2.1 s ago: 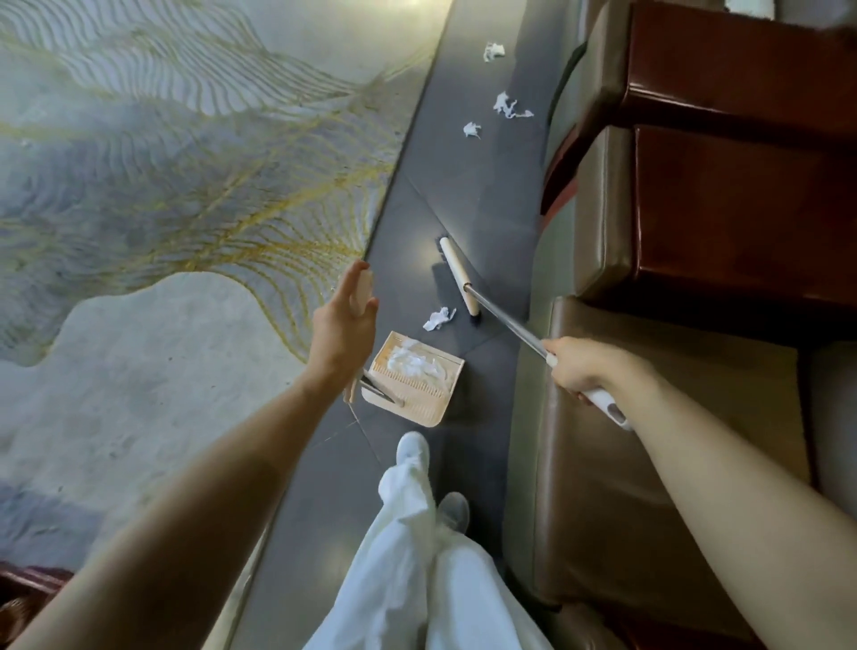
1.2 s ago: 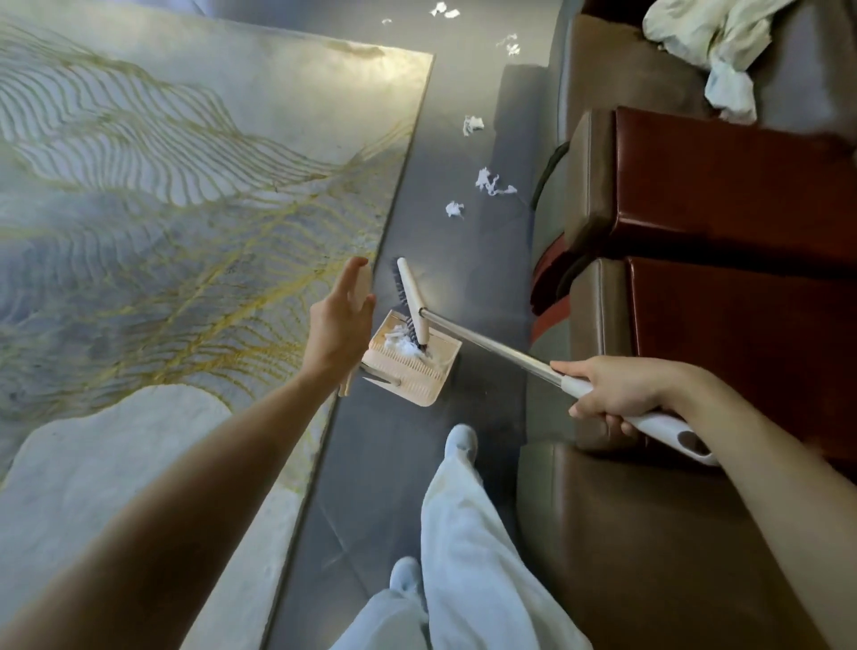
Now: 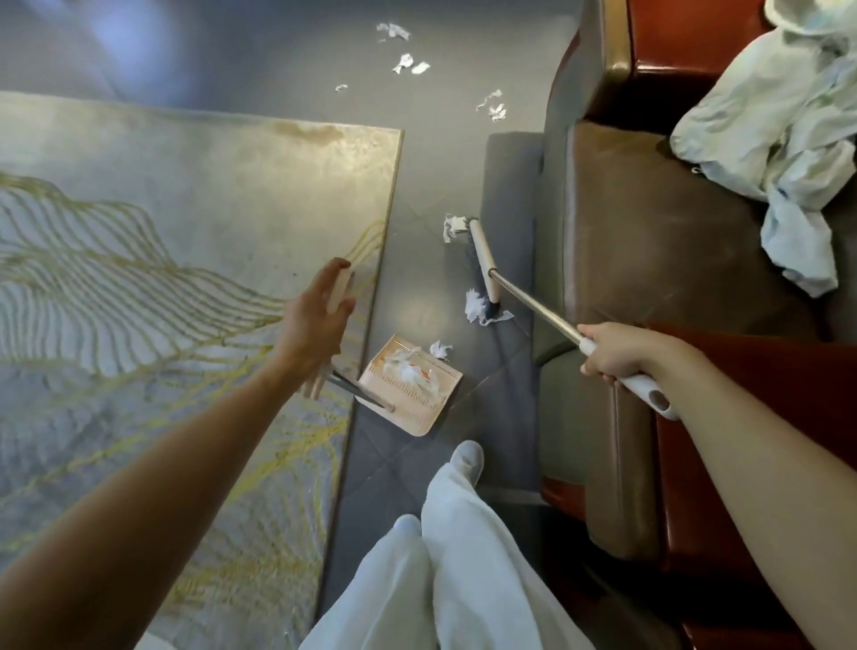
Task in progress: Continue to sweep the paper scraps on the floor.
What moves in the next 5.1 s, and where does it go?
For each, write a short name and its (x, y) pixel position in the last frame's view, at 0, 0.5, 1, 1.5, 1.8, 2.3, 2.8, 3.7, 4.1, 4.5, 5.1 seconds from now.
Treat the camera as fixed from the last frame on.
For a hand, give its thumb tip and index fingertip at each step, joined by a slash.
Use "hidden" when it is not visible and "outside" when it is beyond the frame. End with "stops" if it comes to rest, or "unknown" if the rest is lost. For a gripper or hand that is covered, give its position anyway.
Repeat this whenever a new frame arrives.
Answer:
broom with white grip and metal shaft: (540, 310) (494, 313) (494, 209) (508, 117) (494, 103) (521, 14) outside outside outside outside outside
beige long-handled dustpan: (408, 386) (437, 307) (432, 209) (437, 136) (450, 101) (471, 19) outside outside outside outside outside
pile of white paper scraps: (411, 371) (437, 292) (434, 199) (439, 123) (453, 90) (466, 6) outside outside outside outside outside
squarish white paper scrap: (455, 227) (455, 227) (455, 227) (461, 117) hidden hidden hidden hidden hidden hidden hidden
left hand: (348, 295)/(346, 261) (399, 220)/(396, 186) (396, 147)/(395, 120) (401, 60)/(398, 39) (416, 30)/(412, 11) outside outside outside outside outside outside
right hand: (588, 370)/(579, 338) (556, 360)/(536, 345) (545, 248)/(531, 236) (544, 142)/(541, 148) (544, 117)/(529, 124) (567, 29)/(550, 33) outside outside outside outside outside

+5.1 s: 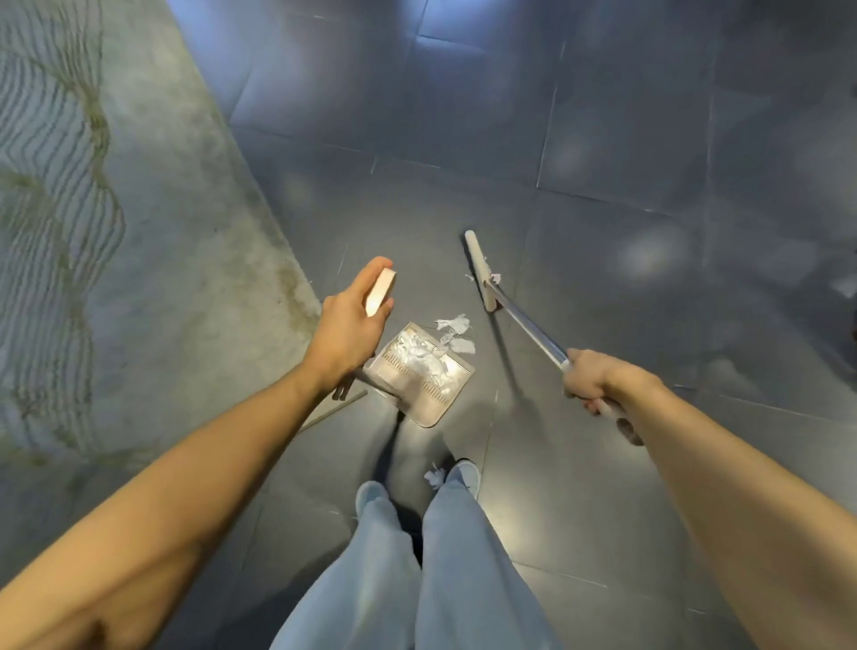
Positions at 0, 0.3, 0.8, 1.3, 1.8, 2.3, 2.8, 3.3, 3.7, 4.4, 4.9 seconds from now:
broom with white grip and metal shaft: (529, 327) (508, 380) (521, 380) (459, 252) (504, 328) (623, 403) (614, 328) (639, 409) (722, 476) outside outside
beige long-handled dustpan: (419, 375) (419, 381) (405, 408) (419, 340) (472, 409) (564, 493) (648, 512) (644, 497) (682, 546) outside outside
pile of white paper scraps: (423, 357) (417, 357) (409, 389) (416, 322) (466, 390) (556, 475) (637, 498) (632, 482) (669, 529) outside outside
left hand: (386, 296)/(390, 261) (390, 287)/(394, 253) (359, 317)/(360, 289) (346, 292)/(328, 256) (377, 373)/(355, 342) (469, 460)/(449, 430) (548, 512)/(514, 487) (544, 504)/(521, 485) (585, 541)/(566, 521) outside outside
right hand: (577, 389)/(573, 379) (591, 450)/(553, 412) (646, 454)/(587, 399) (548, 265)/(511, 262) (594, 315)/(540, 324) (754, 393)/(676, 387) (693, 320)/(670, 321) (731, 379)/(690, 388) (843, 457)/(765, 449) outside outside

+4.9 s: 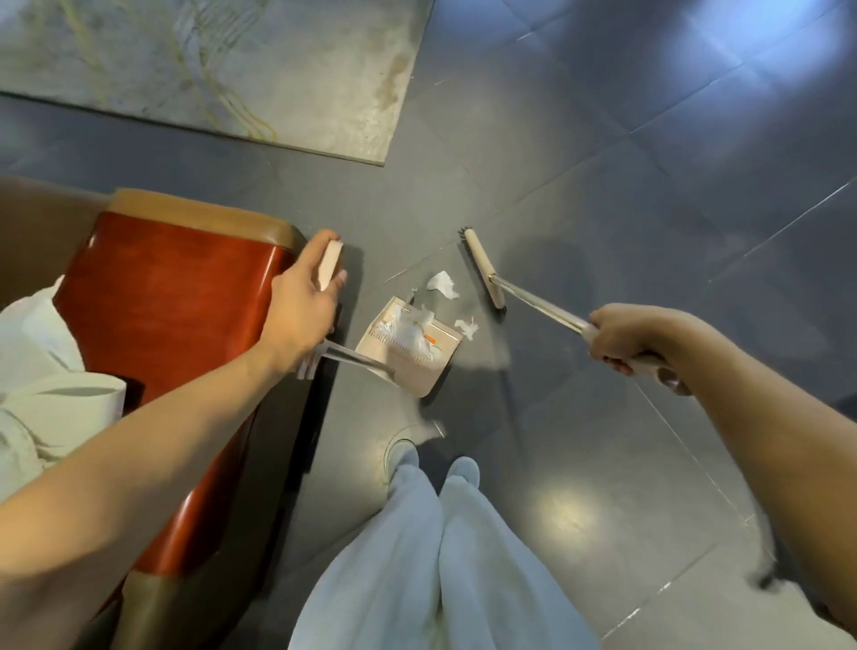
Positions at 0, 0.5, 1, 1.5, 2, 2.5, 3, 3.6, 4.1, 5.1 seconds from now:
broom with white grip and metal shaft: (542, 306) (475, 360) (464, 302) (406, 326) (497, 100) outside outside outside outside outside
beige long-handled dustpan: (408, 347) (390, 371) (374, 364) (358, 329) (434, 99) outside outside outside outside outside
pile of white paper scraps: (410, 334) (396, 358) (378, 347) (362, 317) (441, 85) outside outside outside outside outside
left hand: (340, 269)/(339, 234) (355, 291)/(356, 258) (330, 287)/(329, 256) (323, 243)/(321, 212) outside outside outside outside outside outside
right hand: (604, 352)/(597, 353) (522, 406)/(514, 407) (506, 353)/(507, 357) (462, 370)/(449, 367) (540, 152)/(529, 151) outside outside outside outside outside

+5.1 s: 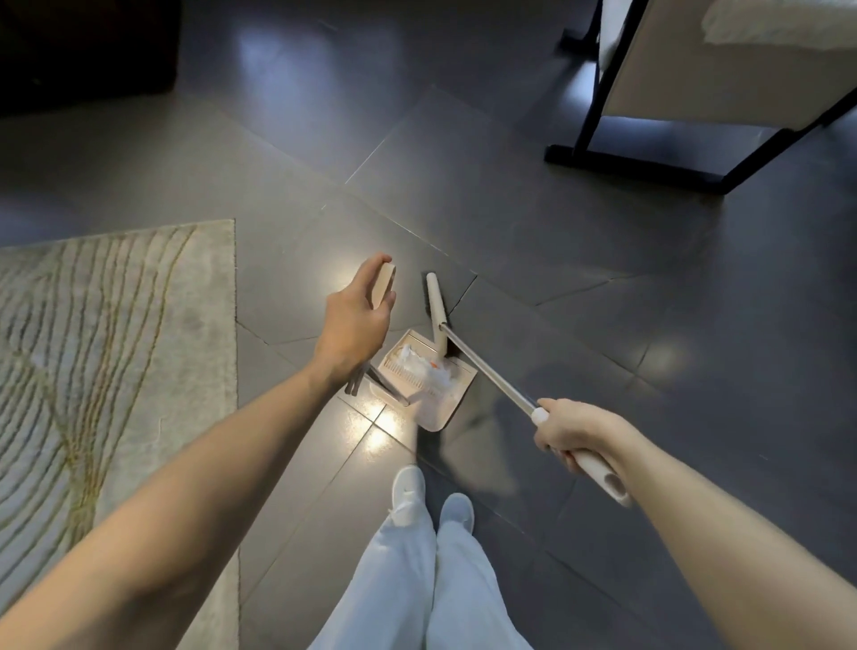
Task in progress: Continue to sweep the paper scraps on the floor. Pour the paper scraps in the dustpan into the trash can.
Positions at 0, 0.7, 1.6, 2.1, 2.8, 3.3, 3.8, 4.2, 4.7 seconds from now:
broom with white grip and metal shaft: (495, 377) (470, 207) outside outside outside outside outside outside outside
beige long-handled dustpan: (424, 381) (381, 209) outside outside outside outside outside outside outside
pile of white paper scraps: (424, 369) (385, 198) outside outside outside outside outside outside outside
left hand: (389, 289)/(389, 256) (334, 127)/(327, 93) outside outside outside outside outside outside outside
right hand: (553, 439)/(537, 414) (547, 260)/(525, 235) outside outside outside outside outside outside outside

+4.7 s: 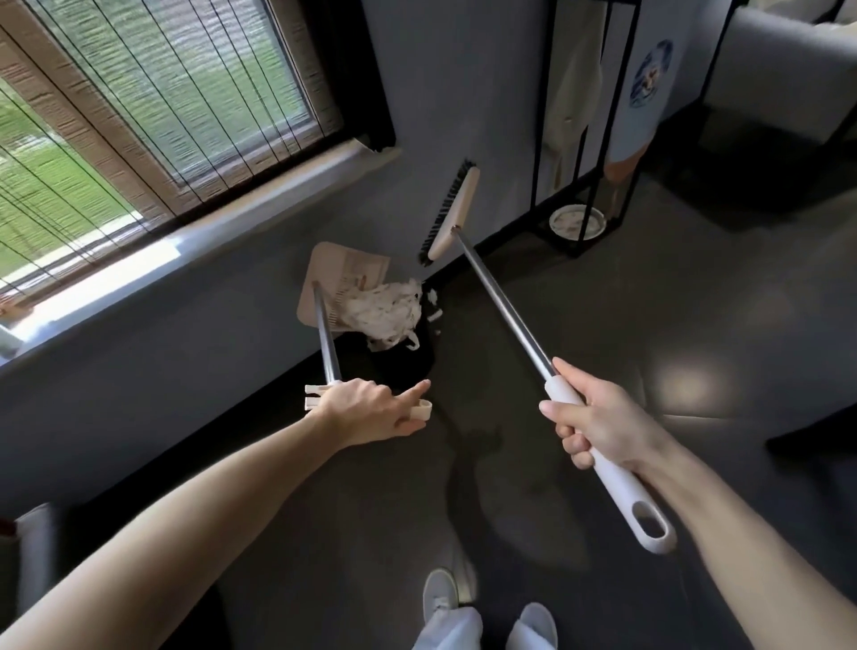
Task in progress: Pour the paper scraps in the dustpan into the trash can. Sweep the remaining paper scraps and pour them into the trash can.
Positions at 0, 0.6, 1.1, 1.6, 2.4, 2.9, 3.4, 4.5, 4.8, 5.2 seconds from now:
broom with white grip and metal shaft: (509, 311) (478, 325) (501, 348) (506, 353) (476, 374) (474, 322) (481, 235) (495, 295) (454, 301) (427, 366)
beige long-handled dustpan: (340, 287) (315, 276) (369, 317) (322, 286) (405, 536) (433, 391) (441, 268) (422, 363) (404, 379) (358, 423)
left hand: (429, 416)/(436, 366) (412, 439)/(425, 383) (455, 466)/(466, 419) (420, 429)/(431, 371) (316, 387)/(297, 348) (386, 327)/(367, 298) (417, 254)/(402, 231) (382, 340)/(366, 314) (348, 362)/(329, 334) (299, 397)/(277, 371)
right hand: (539, 404)/(549, 353) (516, 414)/(523, 361) (538, 439)/(545, 386) (542, 437)/(548, 385) (517, 435)/(519, 396) (510, 357)/(513, 334) (516, 242)/(505, 239) (532, 304)/(526, 296) (478, 306)/(471, 303) (454, 374)/(445, 376)

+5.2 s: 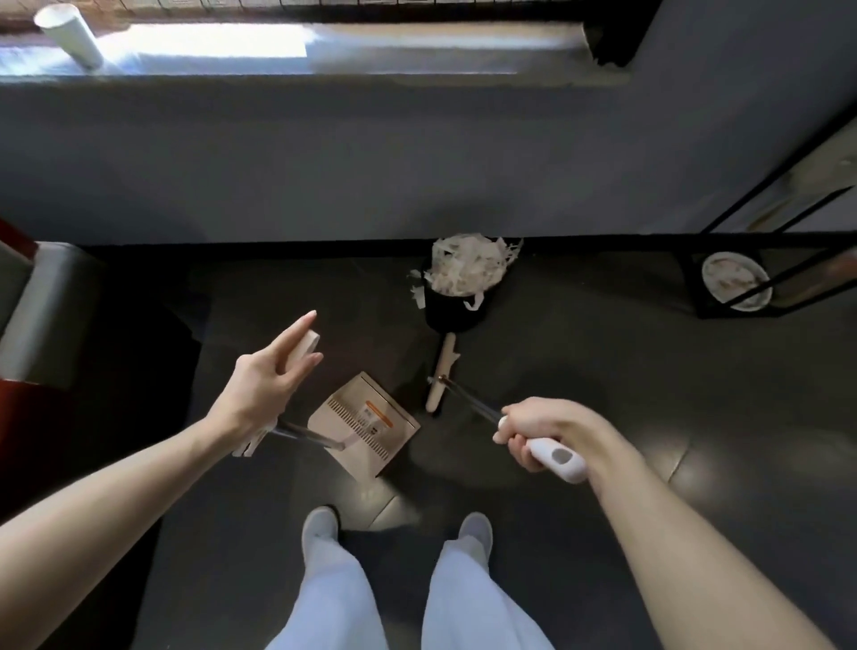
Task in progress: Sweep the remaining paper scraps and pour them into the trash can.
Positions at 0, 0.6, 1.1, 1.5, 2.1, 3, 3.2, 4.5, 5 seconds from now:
broom with white grip and metal shaft: (478, 403) (340, 332) (359, 275) (286, 318) (299, 250) (280, 205) (263, 211) (363, 153) (288, 200)
beige long-handled dustpan: (363, 426) (207, 382) (224, 277) (142, 335) (183, 260) (194, 147) (182, 162) (264, 116) (201, 125)
left hand: (320, 352)/(315, 305) (178, 302)/(179, 255) (202, 243)/(205, 201) (131, 276)/(141, 231) (165, 196)/(169, 151) (205, 113)/(230, 87) (198, 114)/(222, 89) (269, 81)/(292, 59) (217, 93)/(242, 70)
right hand: (501, 440)/(490, 428) (347, 373)/(374, 347) (367, 304)/(376, 291) (298, 346)/(298, 343) (282, 283)/(319, 277) (272, 230)/(266, 224) (256, 232)/(256, 228) (360, 168)/(360, 161) (275, 226)/(274, 218)

